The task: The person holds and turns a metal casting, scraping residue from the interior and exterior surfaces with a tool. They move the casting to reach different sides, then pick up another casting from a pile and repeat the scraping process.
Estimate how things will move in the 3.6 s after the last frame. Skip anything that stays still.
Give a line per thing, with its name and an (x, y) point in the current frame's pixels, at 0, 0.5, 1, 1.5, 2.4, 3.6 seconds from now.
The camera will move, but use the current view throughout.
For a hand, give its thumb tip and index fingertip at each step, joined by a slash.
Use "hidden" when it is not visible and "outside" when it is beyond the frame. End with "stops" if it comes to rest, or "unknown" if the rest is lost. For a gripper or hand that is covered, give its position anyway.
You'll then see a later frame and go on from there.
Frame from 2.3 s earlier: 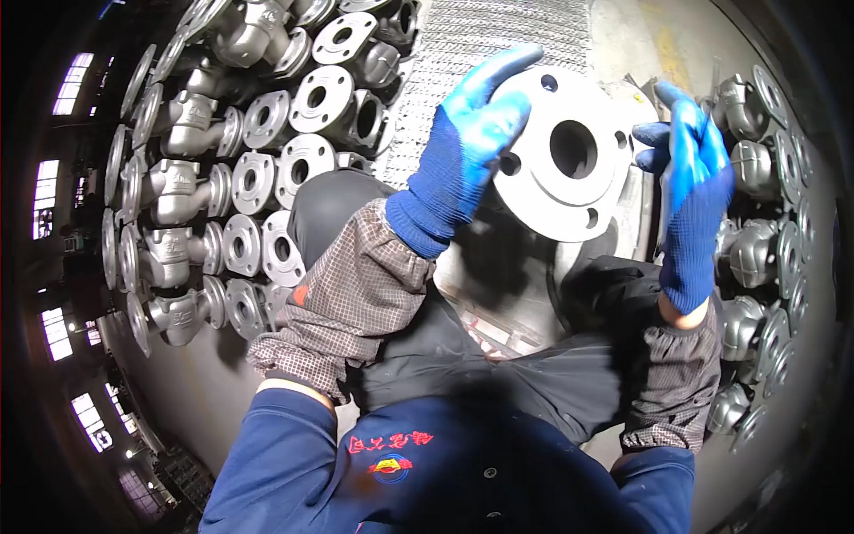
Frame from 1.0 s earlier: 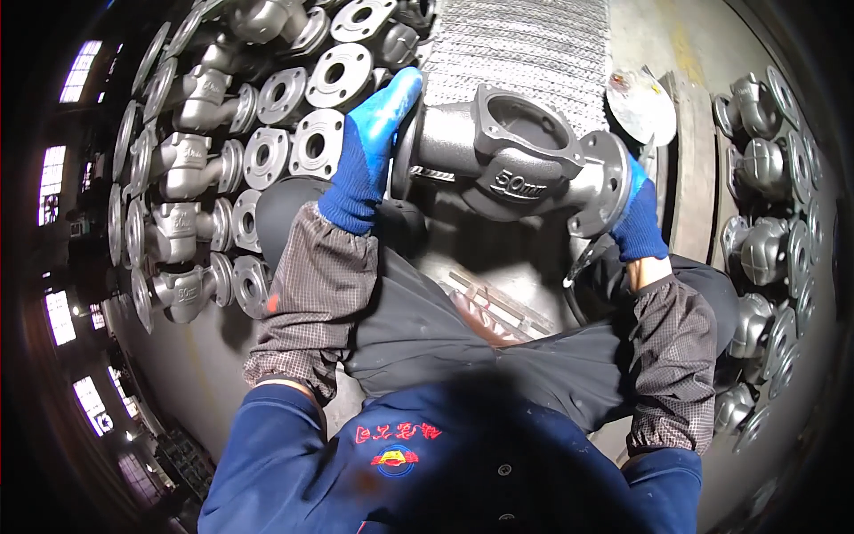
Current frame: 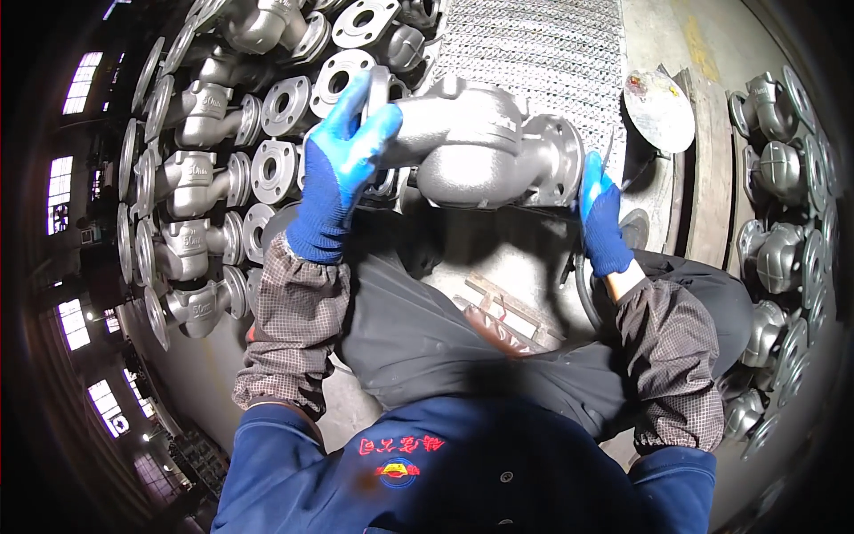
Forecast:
flanged metal valve casting: (470, 147) (472, 131) (451, 163) (456, 155) (461, 149) (469, 151)
thin metal scraper blade: (594, 187) (575, 209) (577, 213) (571, 249) (571, 253) (576, 253)
left hand: (394, 108)/(367, 72) (399, 92)/(377, 57) (334, 129)/(342, 104) (354, 123)/(354, 89) (390, 162)/(341, 93) (384, 116)/(377, 83)
right hand: (593, 153)/(577, 169) (586, 138)/(562, 154) (581, 140)/(557, 169) (560, 170)/(554, 163) (571, 151)/(550, 175) (590, 140)/(571, 159)

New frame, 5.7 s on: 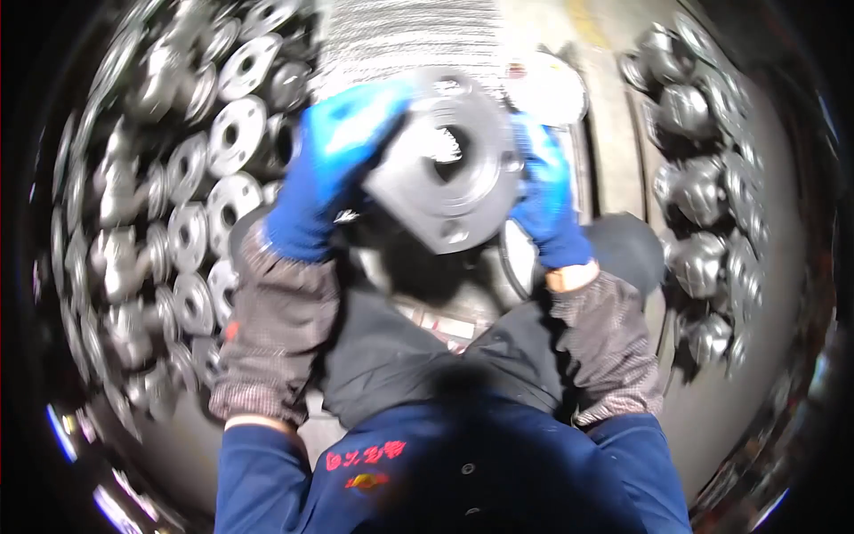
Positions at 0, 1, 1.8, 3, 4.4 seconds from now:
flanged metal valve casting: (447, 160) (758, 306) (669, 389) (716, 326) hidden
thin metal scraper blade: hidden (780, 390) (683, 435) (683, 368) (799, 200)
left hand: (393, 132)/(401, 100) (782, 214)/(757, 188) (700, 373)/(680, 356) (724, 324)/(720, 312) (150, 40)/(147, 46)
right hand: (490, 163)/(496, 122) (781, 354)/(789, 321) (687, 406)/(694, 394) (715, 356)/(710, 351) (715, 131)/(753, 113)

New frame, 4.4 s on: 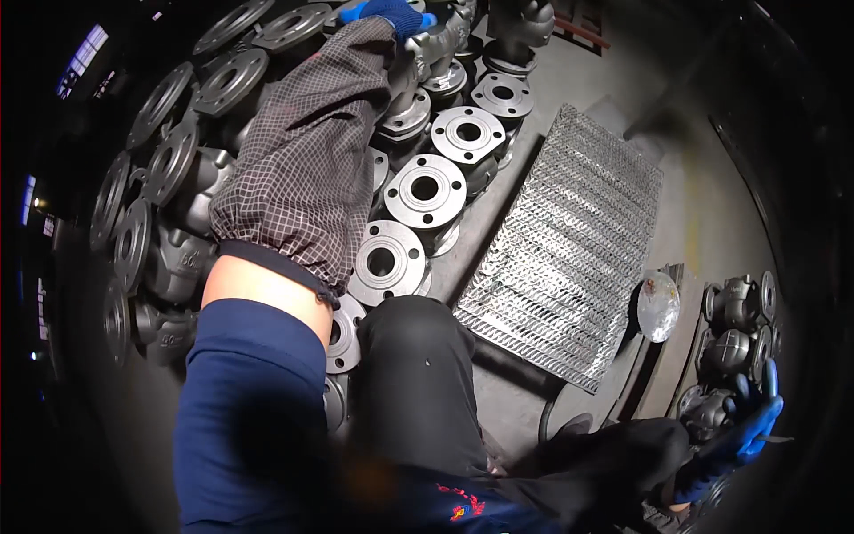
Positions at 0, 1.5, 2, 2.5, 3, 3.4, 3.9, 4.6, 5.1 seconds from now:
flanged metal valve casting: (427, 47) (543, 148) (606, 291) (612, 313) (603, 300) (624, 357) (626, 384) (595, 356) (590, 333)
thin metal scraper blade: (771, 439) (697, 407) (742, 390) (649, 407) (658, 335) (687, 352) (699, 365) (676, 338) (663, 387)
left hand: (423, 17)/(411, 16) (520, 123)/(578, 106) (603, 295)/(628, 231) (621, 208)/(624, 203) (592, 235)/(582, 235) (606, 317)/(628, 291) (628, 343)/(604, 357) (587, 314)/(586, 290) (555, 353)/(581, 282)
right hand: (749, 397)/(772, 389) (732, 366)/(713, 351) (734, 374)/(710, 357) (689, 339)/(658, 335) (655, 312)/(629, 324) (668, 347)/(650, 349) (675, 363)/(659, 351) (631, 355)/(641, 329) (691, 344)/(670, 332)

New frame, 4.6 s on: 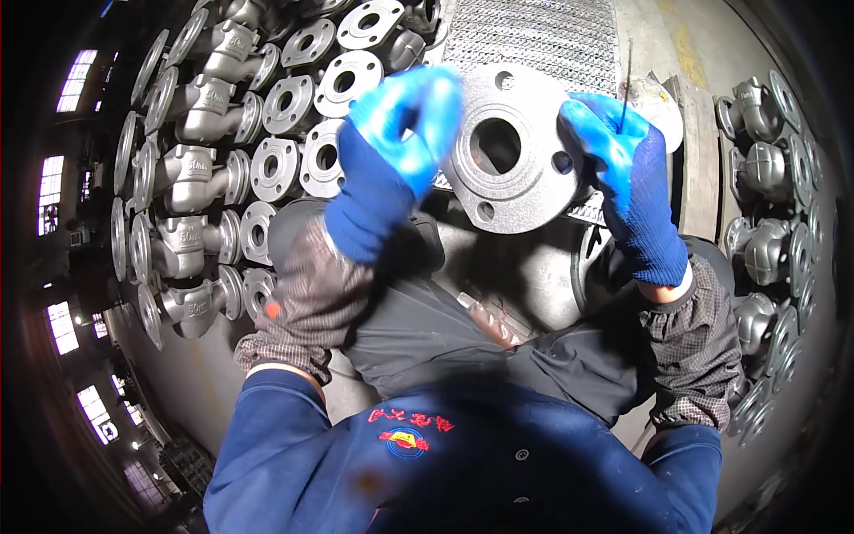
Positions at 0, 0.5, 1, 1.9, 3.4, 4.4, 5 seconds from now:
flanged metal valve casting: (507, 150) (510, 133) (473, 143) (459, 147) (481, 127) (453, 143) (469, 143)
thin metal scraper blade: (626, 100) (673, 197) (576, 239) (572, 196) (561, 238) (612, 287) (548, 173)
left hand: (465, 103)/(455, 81) (476, 168)/(458, 78) (385, 162)/(365, 93) (383, 134)/(369, 115) (439, 156)/(420, 66) (390, 150)/(360, 83) (404, 149)/(382, 71)
right hand: (571, 140)/(564, 101) (684, 128)/(656, 125) (581, 160)/(562, 176) (566, 138)/(554, 134) (578, 158)/(552, 174) (596, 174)/(569, 203) (573, 198)/(561, 174)

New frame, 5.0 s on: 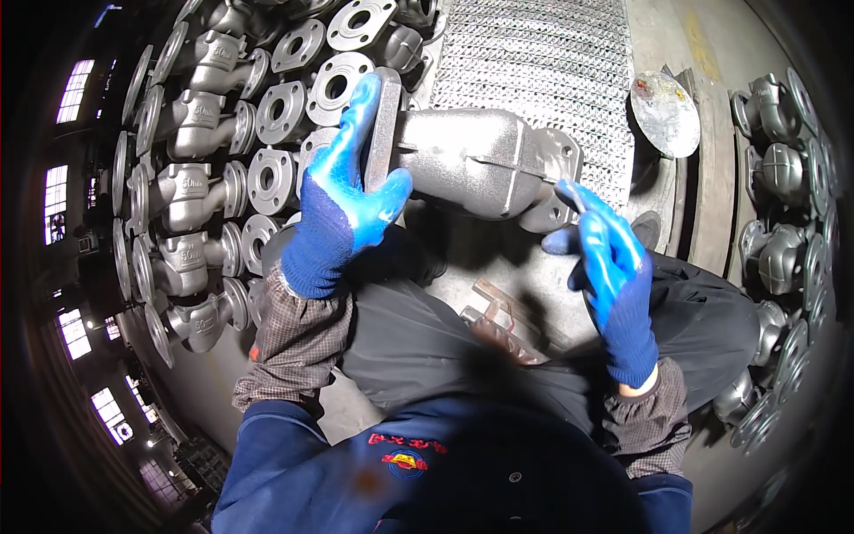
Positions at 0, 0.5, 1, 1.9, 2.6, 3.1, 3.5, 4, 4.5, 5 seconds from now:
flanged metal valve casting: (474, 160) (463, 159) (463, 159) (463, 155) (481, 149) (454, 172) (475, 161) (541, 163) (535, 128) (512, 139)
thin metal scraper blade: (560, 194) (527, 149) (520, 160) (615, 126) (580, 252) (574, 246) (580, 245) (676, 117) (636, 172) (602, 165)
left hand: (402, 170)/(373, 83) (401, 173)/(370, 85) (411, 176)/(374, 88) (403, 168)/(368, 86) (433, 156)/(372, 81) (359, 150)/(360, 107) (407, 118)/(392, 95) (563, 149)/(549, 67) (454, 66)/(475, 73) (466, 104)/(473, 109)
right hand: (586, 223)/(575, 192) (561, 192)/(543, 146) (547, 210)/(534, 148) (620, 144)/(620, 110) (595, 173)/(589, 164) (596, 170)/(583, 156) (610, 166)/(600, 153) (665, 95)/(636, 85) (633, 122)/(610, 145) (577, 153)/(574, 137)

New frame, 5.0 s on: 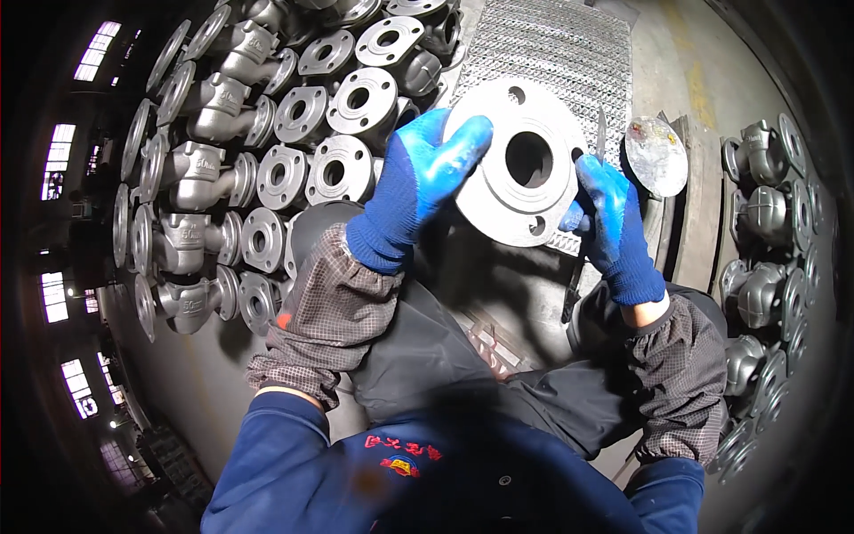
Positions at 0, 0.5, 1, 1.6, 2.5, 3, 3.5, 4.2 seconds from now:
flanged metal valve casting: (518, 163) (507, 170) (531, 202) (492, 204) (482, 183) (479, 187) (467, 166) (478, 164)
thin metal scraper blade: (592, 194) (611, 178) (648, 219) (571, 297) (567, 262) (548, 281) (537, 264) (551, 269)
left hand: (486, 126)/(488, 133) (579, 199)/(567, 186) (442, 136)/(456, 154) (413, 161)/(417, 128) (413, 148)/(386, 118) (439, 146)/(417, 96) (398, 124)/(390, 93) (455, 189)/(440, 92)
right hand: (572, 181)/(571, 168) (599, 193)/(611, 160) (635, 213)/(631, 197) (567, 227)/(572, 204) (590, 197)/(571, 195) (542, 231)/(557, 214) (559, 201)/(550, 208) (575, 191)/(567, 211)

